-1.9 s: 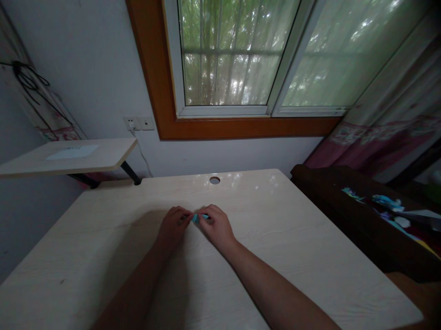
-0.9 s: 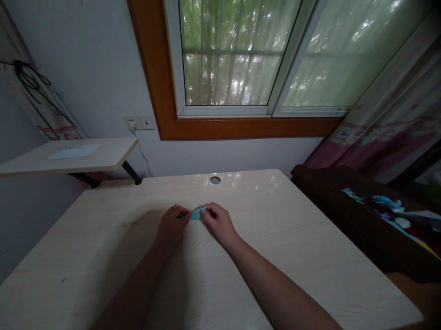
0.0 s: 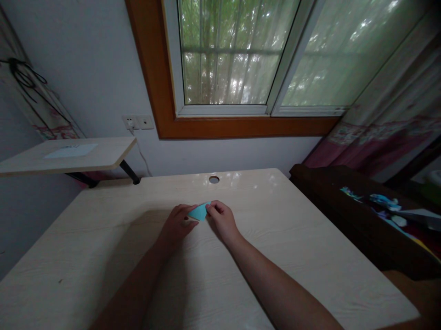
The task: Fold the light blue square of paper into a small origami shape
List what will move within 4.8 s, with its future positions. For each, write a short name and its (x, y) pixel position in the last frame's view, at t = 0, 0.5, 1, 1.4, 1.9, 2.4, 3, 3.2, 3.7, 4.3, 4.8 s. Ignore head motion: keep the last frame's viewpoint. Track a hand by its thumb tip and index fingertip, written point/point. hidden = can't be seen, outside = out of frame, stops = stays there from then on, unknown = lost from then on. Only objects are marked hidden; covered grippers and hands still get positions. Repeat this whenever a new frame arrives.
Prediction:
light blue folded paper: (199, 212) (199, 213) (196, 208) (194, 207) (193, 206) (196, 209) (193, 212) (193, 215) (193, 218) stops
left hand: (196, 221)/(198, 207) (195, 219)/(197, 210) (190, 213)/(192, 218) (187, 210)/(190, 216) (184, 209)/(188, 214) (186, 211)/(191, 216) (184, 208)/(189, 214) (186, 212)/(188, 219) stops
right hand: (208, 206)/(207, 211) (207, 206)/(205, 210) (207, 205)/(204, 203) (202, 212)/(197, 203) (201, 213)/(196, 204) (200, 214)/(197, 204) (203, 210)/(197, 208) (203, 210)/(196, 208) (202, 212)/(194, 211) stops

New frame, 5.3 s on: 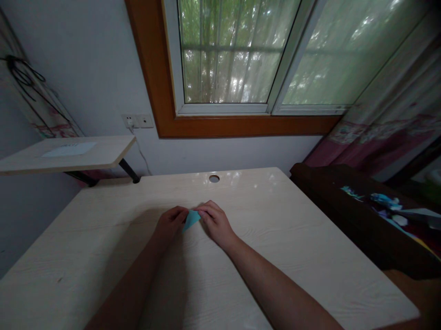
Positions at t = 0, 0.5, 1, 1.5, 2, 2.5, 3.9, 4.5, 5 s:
light blue folded paper: (192, 218) (195, 221) (194, 211) (193, 209) (192, 206) (193, 206) (193, 217) stops
left hand: (187, 213)/(189, 216) (192, 219)/(193, 219) (188, 212)/(187, 213) (187, 209)/(185, 211) (183, 209)/(186, 202) (190, 217)/(190, 215) (192, 217)/(191, 209) (192, 217)/(192, 210) (191, 214)/(188, 209)

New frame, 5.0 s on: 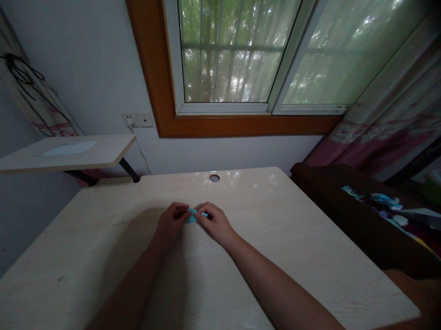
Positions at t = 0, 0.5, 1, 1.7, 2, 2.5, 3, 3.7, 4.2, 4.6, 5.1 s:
left hand: (191, 213)/(188, 208) (193, 214)/(193, 211) (194, 215)/(194, 211) (195, 219)/(192, 218) (190, 213)/(189, 213) (191, 214)/(186, 215) (192, 215)/(188, 207) (193, 215)/(191, 206) (193, 215)/(192, 209) (193, 215)/(192, 213) (190, 212)/(190, 213)
right hand: (196, 214)/(197, 216) (197, 213)/(198, 216) (198, 212)/(199, 216) (203, 207)/(203, 210) (201, 209)/(201, 209) (202, 210)/(202, 213) (197, 214)/(198, 216) (198, 213)/(200, 216) (197, 213)/(201, 215) (198, 213)/(201, 216) (196, 216)/(199, 206)

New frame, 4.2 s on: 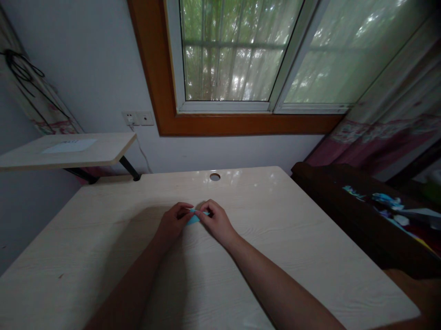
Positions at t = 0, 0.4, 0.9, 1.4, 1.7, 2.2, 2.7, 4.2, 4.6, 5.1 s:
left hand: (193, 214)/(192, 208) (193, 214)/(192, 212) (190, 211)/(190, 211) (193, 212)/(192, 214) (193, 213)/(192, 207) (193, 213)/(193, 210) (193, 214)/(194, 210) (193, 215)/(193, 211) (193, 214)/(193, 211) (193, 214)/(193, 217)

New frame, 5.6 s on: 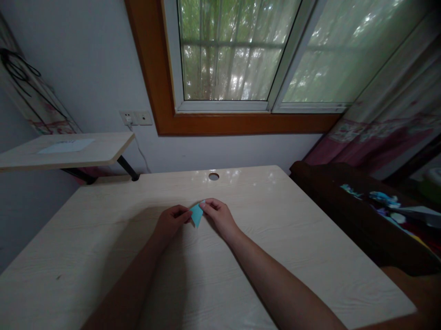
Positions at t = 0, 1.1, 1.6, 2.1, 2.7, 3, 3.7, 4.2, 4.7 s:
light blue folded paper: (197, 214) (197, 213) (195, 208) (191, 205) (187, 203) (189, 204) (190, 204) (197, 208) (196, 209)
left hand: (192, 213)/(191, 216) (191, 212)/(190, 216) (189, 210)/(188, 214) (185, 207)/(185, 210) (181, 205)/(181, 207) (184, 206)/(184, 208) (184, 207)/(184, 209) (189, 211)/(189, 213) (190, 212)/(190, 214)
right hand: (202, 205)/(201, 207) (198, 209)/(198, 214) (199, 208)/(197, 211) (196, 212)/(196, 216) (193, 219)/(193, 222) (194, 213)/(193, 214) (196, 212)/(194, 212) (201, 207)/(199, 211) (200, 208)/(198, 212)

